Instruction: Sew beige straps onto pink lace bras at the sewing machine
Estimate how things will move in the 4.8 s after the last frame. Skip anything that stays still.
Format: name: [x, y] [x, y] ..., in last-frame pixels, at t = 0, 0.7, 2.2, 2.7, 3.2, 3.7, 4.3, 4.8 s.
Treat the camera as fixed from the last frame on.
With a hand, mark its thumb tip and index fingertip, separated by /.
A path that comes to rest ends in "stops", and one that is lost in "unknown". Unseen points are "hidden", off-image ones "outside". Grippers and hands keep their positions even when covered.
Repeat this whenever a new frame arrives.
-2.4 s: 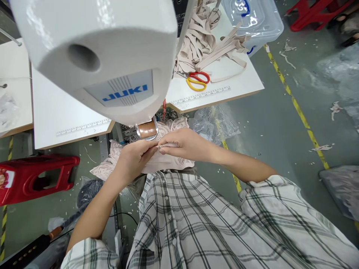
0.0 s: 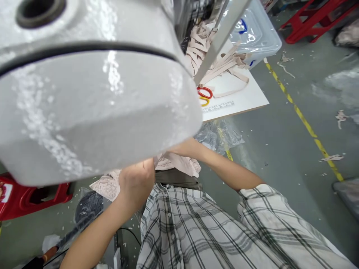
red and yellow handled scissors: [204, 95] [204, 95] [204, 95] [204, 95] [195, 96] [181, 177] [179, 178] [167, 175]
pink lace bra: [175, 163] [173, 165] [177, 183] [177, 187] [179, 193] [164, 194] [160, 197] [157, 195]
beige strap: hidden [154, 158] hidden hidden hidden [148, 181] hidden hidden
right hand: [159, 141]/[150, 138] [159, 145]/[150, 134] [156, 169]/[153, 160] [161, 169]/[158, 165] [207, 93]/[206, 90] [184, 192]/[179, 178] [178, 187]/[173, 174] [166, 184]/[161, 171]

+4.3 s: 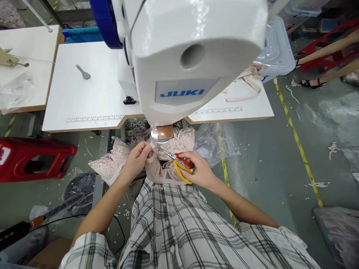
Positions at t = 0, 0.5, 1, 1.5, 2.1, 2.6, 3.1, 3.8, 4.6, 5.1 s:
red and yellow handled scissors: [179, 163] [169, 159] [194, 145] [212, 96] stops
pink lace bra: [164, 170] [161, 170] [172, 165] [177, 169] [195, 174] [195, 165] [194, 162] [187, 149] [183, 142] [184, 142]
beige strap: hidden hidden hidden [149, 157] [188, 137] [180, 129] [179, 127] [171, 125] hidden hidden
left hand: [152, 145]/[150, 154] [151, 144]/[152, 152] [144, 143]/[144, 142] [152, 145]/[149, 144] [181, 144]/[174, 157] [176, 139]/[172, 150] [173, 142]/[167, 148] [166, 138]/[165, 134] [161, 131]/[157, 130] [161, 132]/[160, 127]
right hand: [180, 168]/[177, 156] [169, 164]/[166, 152] [194, 147]/[191, 140] [197, 117]/[196, 111] [196, 138]/[187, 146] [181, 134]/[180, 134] [182, 129]/[183, 129] [176, 119]/[175, 118] [171, 108]/[170, 110] [172, 109]/[170, 110]

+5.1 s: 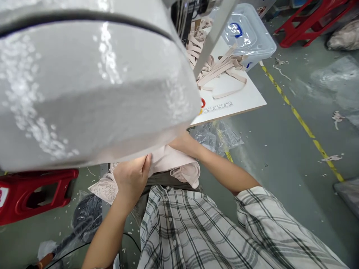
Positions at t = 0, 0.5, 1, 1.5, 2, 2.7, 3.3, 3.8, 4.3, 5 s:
pink lace bra: [174, 163] [173, 162] [176, 162] [179, 161] [173, 165] [172, 193] [171, 204] [188, 212] [187, 208] [186, 203]
beige strap: hidden hidden hidden hidden hidden [188, 184] [190, 203] [165, 208] [179, 206] [204, 203]
left hand: [148, 155]/[146, 149] [147, 157]/[146, 151] [150, 158]/[150, 154] [157, 159]/[158, 156] [144, 163]/[146, 158] [165, 186]/[163, 184] [159, 197]/[161, 195] outside/[178, 259] unknown
right hand: [154, 131]/[152, 131] [153, 131]/[152, 131] [157, 131]/[155, 132] [160, 130]/[158, 131] [163, 136]/[162, 138] [174, 203]/[172, 201] [172, 210]/[171, 213] [192, 186]/[188, 173] unknown

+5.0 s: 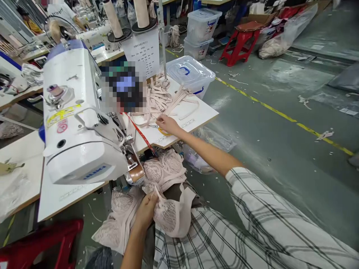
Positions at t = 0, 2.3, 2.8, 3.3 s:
pink lace bra: [170, 213] hidden [167, 189] [163, 199]
beige strap: [153, 120] hidden [151, 177] [144, 180]

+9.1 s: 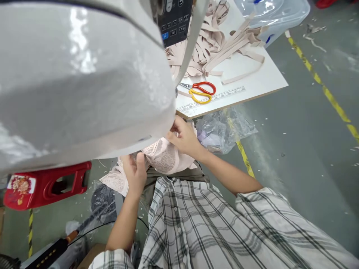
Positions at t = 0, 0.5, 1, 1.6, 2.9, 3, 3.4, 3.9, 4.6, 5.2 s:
pink lace bra: [167, 155] [161, 159] [161, 158] [179, 176] [139, 186] [139, 187] [165, 178] [154, 181] [148, 181] [150, 172]
beige strap: hidden hidden hidden [163, 151] [146, 169] [145, 168] hidden hidden [144, 171] [143, 163]
left hand: [141, 153]/[137, 144] [137, 149]/[139, 161] unknown
right hand: [162, 131]/[163, 126] [160, 148]/[164, 139] [159, 146]/[163, 137] [171, 159]/[167, 152] [154, 176]/[154, 173] [151, 179]/[151, 176] [162, 176]/[163, 176] [148, 163]/[146, 164] [161, 188]/[158, 180] [160, 172]/[155, 169]

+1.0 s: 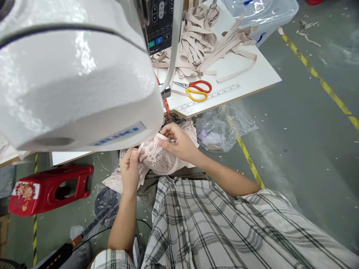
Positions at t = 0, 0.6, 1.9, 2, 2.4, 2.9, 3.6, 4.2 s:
pink lace bra: [160, 155] [178, 171] [141, 184] [141, 185] [166, 176] [155, 179] [149, 178] [151, 170]
beige strap: hidden [162, 148] [147, 167] [146, 166] hidden hidden [145, 169] [144, 162]
right hand: [158, 143]/[161, 135] [170, 155]/[166, 150] [155, 174]/[155, 172] [152, 177]/[152, 174] [163, 174]/[164, 174] [148, 162]/[147, 162] [162, 184]/[158, 177] [160, 169]/[155, 167]

